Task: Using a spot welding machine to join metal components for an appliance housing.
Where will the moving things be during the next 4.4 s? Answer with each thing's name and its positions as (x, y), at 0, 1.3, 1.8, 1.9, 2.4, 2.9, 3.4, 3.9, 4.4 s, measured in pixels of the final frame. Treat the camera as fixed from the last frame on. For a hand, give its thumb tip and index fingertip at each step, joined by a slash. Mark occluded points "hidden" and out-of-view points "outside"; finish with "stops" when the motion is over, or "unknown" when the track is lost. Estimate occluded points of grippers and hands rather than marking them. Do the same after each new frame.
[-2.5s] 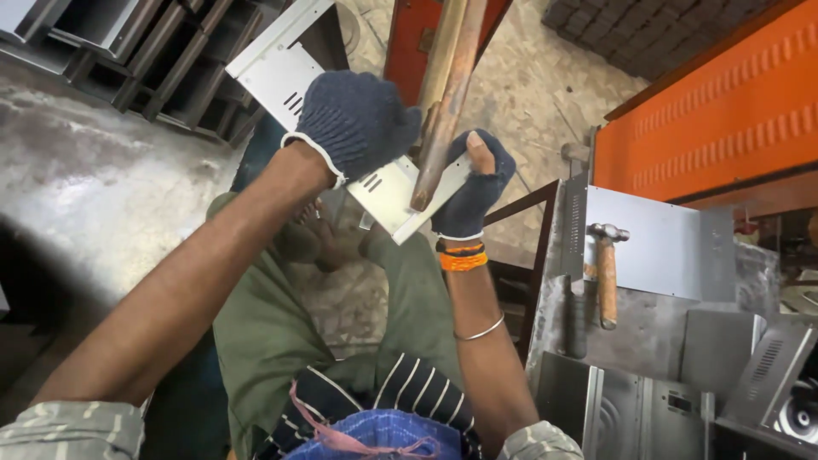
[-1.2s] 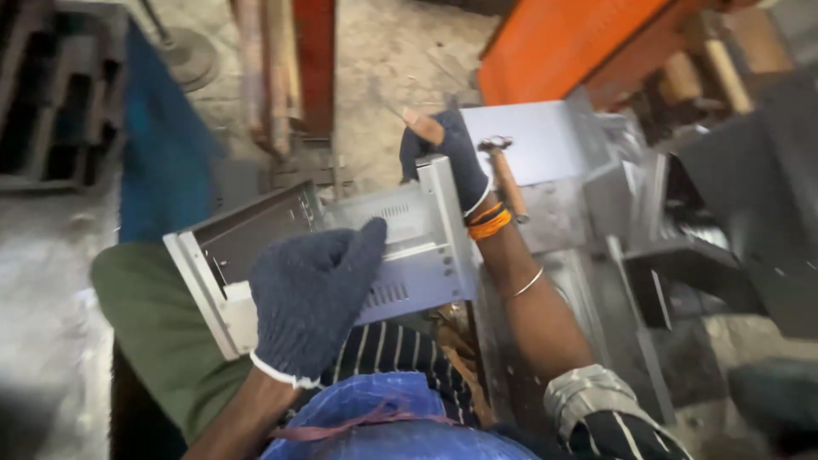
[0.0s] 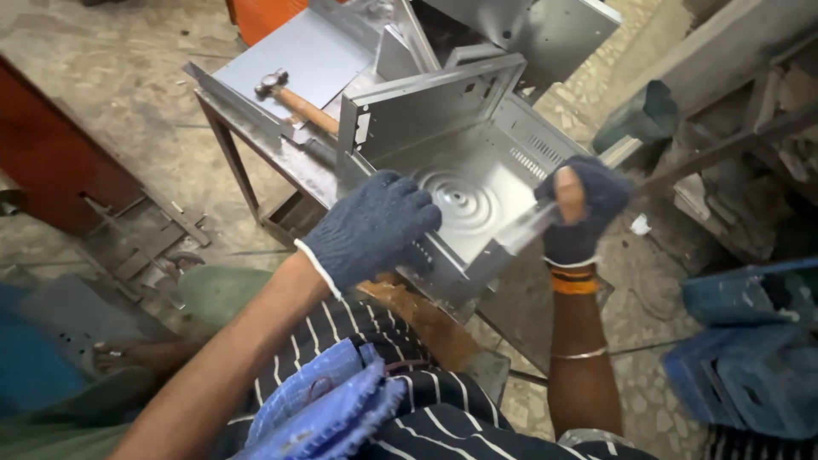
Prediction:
assembled vented metal housing: (467, 185) (298, 179) stops
left hand: (423, 269)/(426, 226) (192, 257)/(172, 235) outside outside outside unknown
right hand: (564, 168)/(549, 192) (142, 228)/(173, 229) outside outside outside outside (119, 333)/(121, 344) (132, 184)/(106, 198) (50, 291)/(38, 284)

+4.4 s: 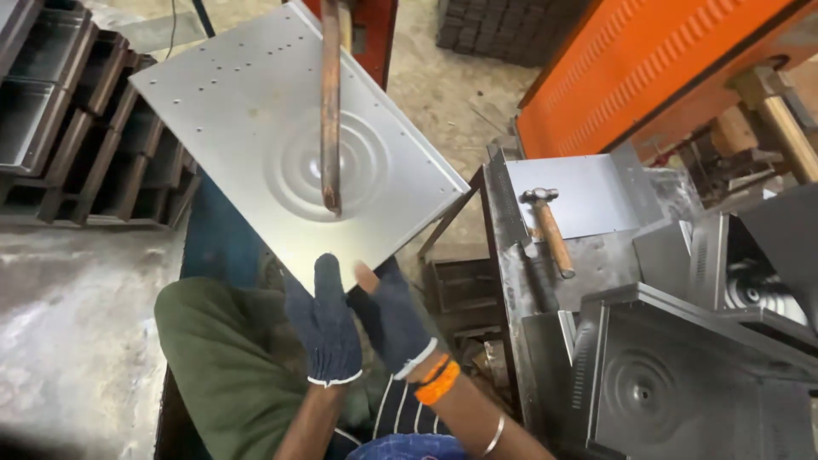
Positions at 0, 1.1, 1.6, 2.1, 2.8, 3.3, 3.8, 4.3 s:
bent metal panel with circular embossing: (307, 153) (308, 170) (333, 167) (306, 170) (300, 163) (314, 155) (327, 106) (328, 124)
narrow flanged metal side panel: hidden outside (127, 219) (236, 228) (230, 196) (230, 186) (250, 138) (250, 148)
left hand: (327, 264)/(320, 243) (14, 112)/(2, 112) (121, 239)/(169, 254) (222, 236)/(260, 239) (240, 225)/(274, 214) (278, 229)/(259, 200) (291, 166)/(236, 112) (300, 184)/(255, 132)
right hand: (371, 260)/(354, 238) (331, 288)/(338, 267) (372, 386)/(371, 361) (362, 324)/(360, 303) (339, 271)/(345, 248) (376, 235)/(373, 206) (393, 192)/(394, 164) (396, 205)/(397, 175)

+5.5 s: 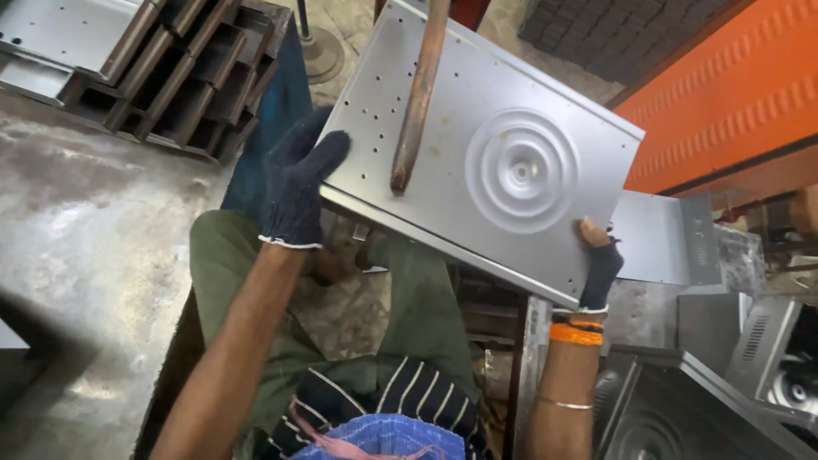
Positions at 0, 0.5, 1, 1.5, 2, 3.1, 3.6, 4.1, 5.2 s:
bent metal panel with circular embossing: (492, 160) (519, 147) (524, 124) (532, 128) (539, 133) (494, 111) (419, 103) (393, 97) (407, 98)
narrow flanged metal side panel: (441, 249) (479, 240) (493, 224) (506, 220) (517, 231) (469, 210) (401, 207) (366, 202) (379, 197)
left hand: (338, 136)/(334, 110) (371, 145)/(368, 113) (368, 152)/(356, 116) (431, 220)/(378, 120) (420, 215)/(386, 135) (369, 201)/(355, 161) (323, 178)/(279, 106) (275, 181)/(217, 107) (223, 157)/(242, 112)
right hand: (589, 225)/(577, 210) (623, 204)/(610, 195) (632, 173)/(620, 160) (642, 174)/(633, 145) (641, 164)/(630, 147) (611, 144)/(598, 145) (549, 139)/(534, 136) (512, 139)/(497, 130) (533, 141)/(514, 122)

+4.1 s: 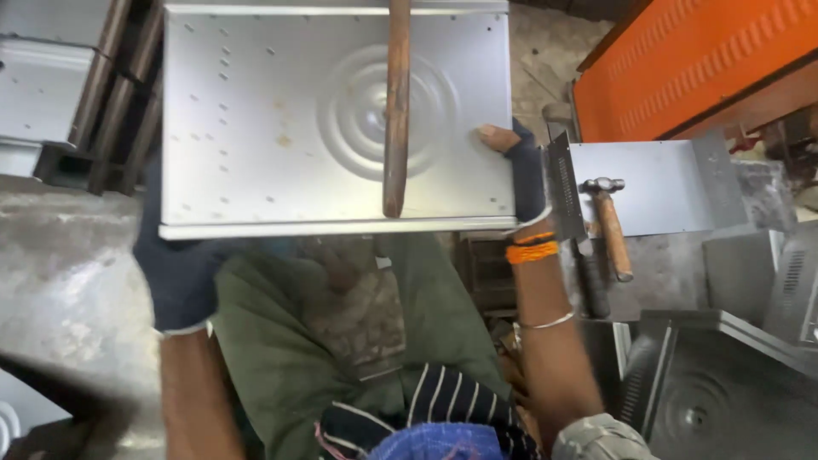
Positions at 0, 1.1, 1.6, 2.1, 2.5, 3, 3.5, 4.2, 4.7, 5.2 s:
bent metal panel with circular embossing: (345, 115) (361, 112) (446, 154) (440, 173) (446, 180) (447, 183) (452, 186) (446, 153) (442, 202) (411, 261)
narrow flanged metal side panel: (339, 229) (353, 220) (350, 204) (347, 188) (350, 208) (352, 209) (356, 208) (349, 178) (341, 234) (381, 284)
left hand: (239, 227)/(162, 163) (180, 213)/(195, 160) (357, 180)/(349, 165) (358, 141)/(351, 129) (365, 161)/(358, 142) (372, 167)/(358, 146) (359, 151)/(357, 146) (338, 120)/(348, 127) (328, 171)/(333, 172) (239, 305)/(253, 287)
right hand: (481, 133)/(465, 125) (504, 131)/(481, 113) (521, 209)/(523, 190) (412, 127)/(435, 151) (422, 149)/(445, 159) (423, 154)/(444, 164) (425, 146)/(449, 161) (412, 123)/(441, 140) (404, 168)/(434, 181) (538, 250)/(531, 217)

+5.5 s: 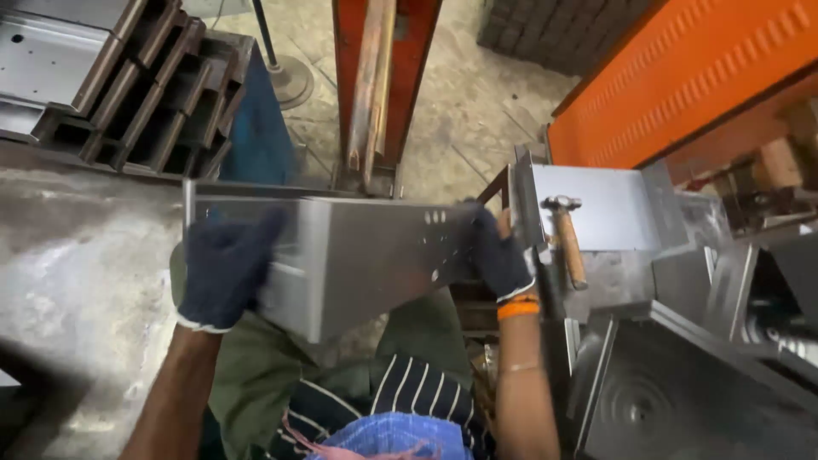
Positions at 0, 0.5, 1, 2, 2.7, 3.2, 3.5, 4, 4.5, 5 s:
bent metal panel with circular embossing: (358, 262) (284, 157) (283, 151) (293, 128) (297, 123) (296, 129) (285, 225) (365, 324) (716, 430) outside
narrow flanged metal side panel: (396, 262) (374, 197) (372, 190) (376, 164) (374, 166) (372, 175) (383, 234) (514, 346) outside outside
left hand: (266, 211)/(259, 258) (346, 137)/(314, 158) (342, 125)/(315, 142) (351, 105)/(326, 115) (354, 108)/(330, 118) (355, 113)/(329, 123) (328, 178)/(307, 203) (414, 299)/(401, 334) outside outside
right hand: (485, 224)/(472, 208) (402, 128)/(391, 161) (407, 128)/(397, 157) (410, 105)/(399, 134) (410, 115)/(402, 142) (425, 120)/(401, 141) (429, 168)/(406, 174) (507, 168)/(499, 202) outside outside

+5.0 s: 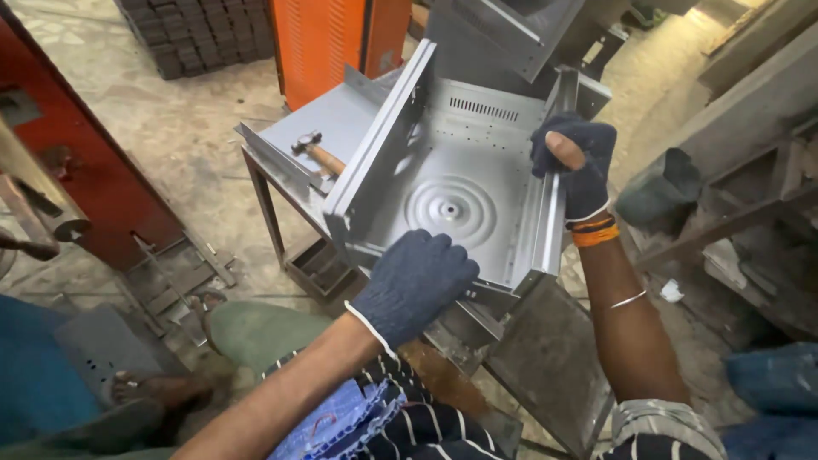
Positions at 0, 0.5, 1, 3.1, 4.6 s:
narrow flanged metal side panel: (552, 192) (544, 209) (584, 173) hidden hidden
left hand: (457, 282)/(457, 279) (424, 264)/(425, 258) (381, 221)/(385, 203) outside (69, 367)/(75, 360)
right hand: (552, 137)/(541, 167) (517, 161)/(521, 183) (437, 207)/(449, 208) outside (166, 305)/(139, 317)

